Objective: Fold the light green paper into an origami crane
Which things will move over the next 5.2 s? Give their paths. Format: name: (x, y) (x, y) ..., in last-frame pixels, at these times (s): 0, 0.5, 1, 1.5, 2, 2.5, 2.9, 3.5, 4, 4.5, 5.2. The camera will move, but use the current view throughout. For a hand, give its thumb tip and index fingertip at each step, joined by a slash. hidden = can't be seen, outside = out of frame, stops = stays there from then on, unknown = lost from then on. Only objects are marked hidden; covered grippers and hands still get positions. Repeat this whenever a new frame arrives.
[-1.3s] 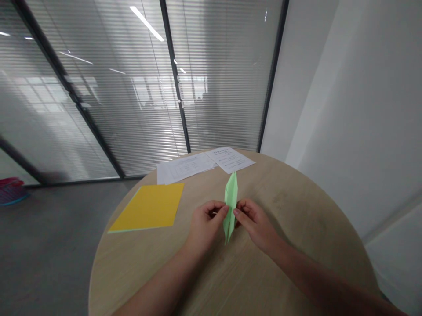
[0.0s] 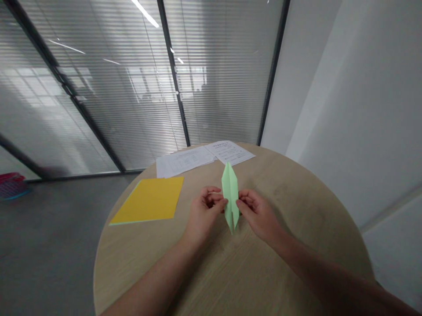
light green folded origami paper: (231, 197) (230, 200) (230, 201) (231, 204) (232, 206) (235, 205) (236, 210) (231, 201) (232, 208) (234, 219) (235, 221)
left hand: (229, 200)/(222, 194) (231, 202)/(233, 206) (227, 199)/(226, 201) (228, 199)/(224, 198) (229, 200)/(229, 205) (233, 206)/(231, 216) (227, 204)/(230, 204) (228, 202)/(225, 202) (226, 200)/(224, 198) (229, 201)/(228, 202) (233, 202)/(232, 199)
right hand: (234, 202)/(233, 199) (231, 204)/(231, 199) (229, 207)/(237, 209) (229, 206)/(233, 207) (229, 205)/(231, 206) (231, 203)/(235, 209) (236, 206)/(230, 204) (236, 208)/(231, 208) (228, 212)/(229, 209) (227, 214)/(231, 222) (226, 213)/(228, 222)

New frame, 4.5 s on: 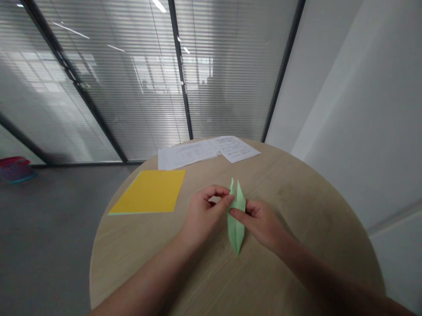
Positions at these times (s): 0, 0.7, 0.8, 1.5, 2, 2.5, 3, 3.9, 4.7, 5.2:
light green folded origami paper: (237, 217) (238, 218) (239, 219) (236, 223) (236, 221) (236, 222) (234, 226) (237, 230) (241, 228) (239, 232)
left hand: (233, 197)/(232, 198) (237, 199)/(236, 195) (239, 201)/(238, 207) (227, 189)/(228, 188) (231, 195)/(229, 194) (231, 195)/(228, 197) (231, 193)/(225, 193) (216, 181)/(215, 180) (235, 199)/(233, 206) (211, 177)/(212, 183)
right hand: (229, 211)/(233, 219) (229, 210)/(230, 219) (229, 210)/(230, 220) (228, 215)/(236, 227) (230, 215)/(240, 227) (230, 216)/(242, 228) (227, 217)/(235, 228) stops

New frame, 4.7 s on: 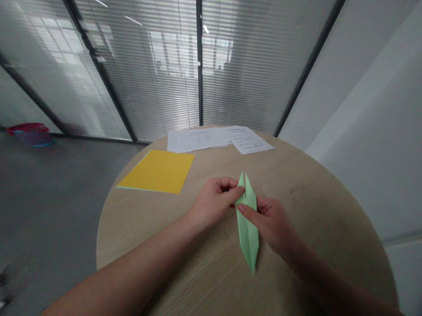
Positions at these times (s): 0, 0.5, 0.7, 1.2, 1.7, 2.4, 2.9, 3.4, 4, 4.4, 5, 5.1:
light green folded origami paper: (248, 219) (245, 223) (250, 211) (247, 204) (246, 191) (247, 193) (247, 194) (248, 193) (243, 201) (244, 201) (243, 206) (240, 209)
left hand: (246, 189)/(242, 196) (223, 163)/(223, 170) (247, 187)/(245, 192) (238, 191)/(239, 194) (251, 192)/(249, 187) (252, 192)/(252, 191) (244, 190)/(241, 194) (244, 191)/(241, 185) (240, 186)/(238, 185) (242, 184)/(236, 184) (245, 190)/(243, 200) (243, 187)/(241, 198)
right hand: (237, 209)/(242, 219) (234, 210)/(241, 221) (241, 200)/(243, 210) (249, 190)/(248, 207) (248, 193)/(239, 187) (246, 194)/(248, 180) (249, 190)/(244, 188) (245, 192)/(239, 191) (237, 199)/(235, 203) (238, 197)/(238, 204) (236, 199)/(234, 205) (234, 201)/(233, 206)

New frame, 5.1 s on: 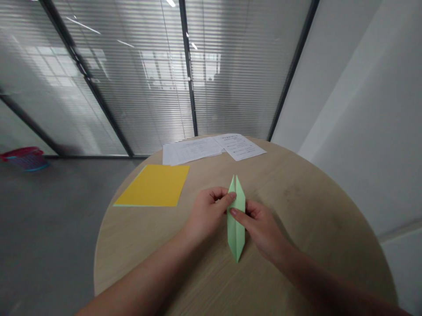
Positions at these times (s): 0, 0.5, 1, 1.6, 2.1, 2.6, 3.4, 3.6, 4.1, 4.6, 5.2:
light green folded origami paper: (236, 217) (228, 235) (240, 219) (235, 228) (249, 199) (241, 195) (240, 197) (239, 197) (240, 198) (237, 198) (241, 202)
left hand: (236, 195)/(236, 206) (210, 173)/(213, 177) (238, 199)/(236, 205) (224, 184)/(222, 191) (241, 198)/(237, 198) (239, 199)/(236, 194) (234, 195)/(240, 188) (234, 195)/(240, 188) (237, 203)/(242, 194) (232, 197)/(236, 195) (238, 200)/(234, 204)
right hand: (230, 209)/(229, 214) (221, 225)/(226, 231) (231, 212)/(231, 216) (225, 223)/(228, 226) (246, 191)/(243, 195) (243, 195)/(237, 199) (248, 195)/(241, 187) (247, 197)/(241, 188) (244, 199)/(241, 191) (241, 203)/(239, 194) (242, 200)/(244, 203)

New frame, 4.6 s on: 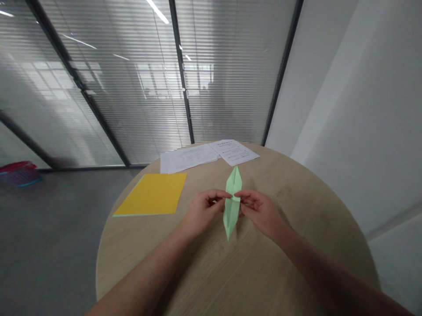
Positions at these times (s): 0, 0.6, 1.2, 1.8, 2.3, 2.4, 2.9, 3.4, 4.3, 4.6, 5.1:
light green folded origami paper: (232, 202) (235, 206) (235, 205) (233, 206) (234, 196) (235, 192) (237, 199) (225, 194) (236, 205) (237, 205) (231, 209)
left hand: (227, 201)/(231, 199) (233, 203)/(229, 208) (232, 198)/(228, 205) (228, 199)/(226, 195) (232, 199)/(229, 207) (231, 198)/(232, 204) (230, 201)/(234, 200) (226, 197)/(226, 197) (233, 203)/(233, 203) (231, 203)/(235, 203) (231, 198)/(233, 207)
right hand: (236, 207)/(234, 198) (236, 203)/(239, 207) (235, 200)/(242, 204) (234, 201)/(241, 202) (235, 200)/(236, 206) (235, 201)/(236, 207) (237, 205)/(234, 202) (239, 205)/(237, 196) (233, 208)/(228, 201) stops

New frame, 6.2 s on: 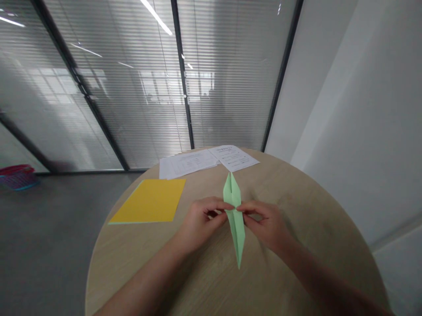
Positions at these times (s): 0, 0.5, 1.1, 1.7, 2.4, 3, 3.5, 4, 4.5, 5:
light green folded origami paper: (235, 213) (235, 198) (236, 198) (235, 199) (238, 197) (238, 196) (236, 195) (234, 211) (230, 219) (238, 208)
left hand: (230, 214)/(237, 210) (234, 212)/(229, 218) (236, 209)/(227, 201) (236, 210)/(230, 218) (234, 211)/(230, 220) (237, 211)/(231, 222) (235, 208)/(231, 213) (233, 211)/(230, 220) (231, 207)/(230, 216) (232, 204)/(233, 211)
right hand: (242, 214)/(235, 212) (236, 214)/(240, 219) (234, 209)/(242, 203) (234, 208)/(236, 212) (235, 210)/(238, 214) (234, 213)/(235, 215) (236, 207)/(231, 209) (232, 213)/(236, 222) (229, 221)/(233, 227) (239, 203)/(238, 215)

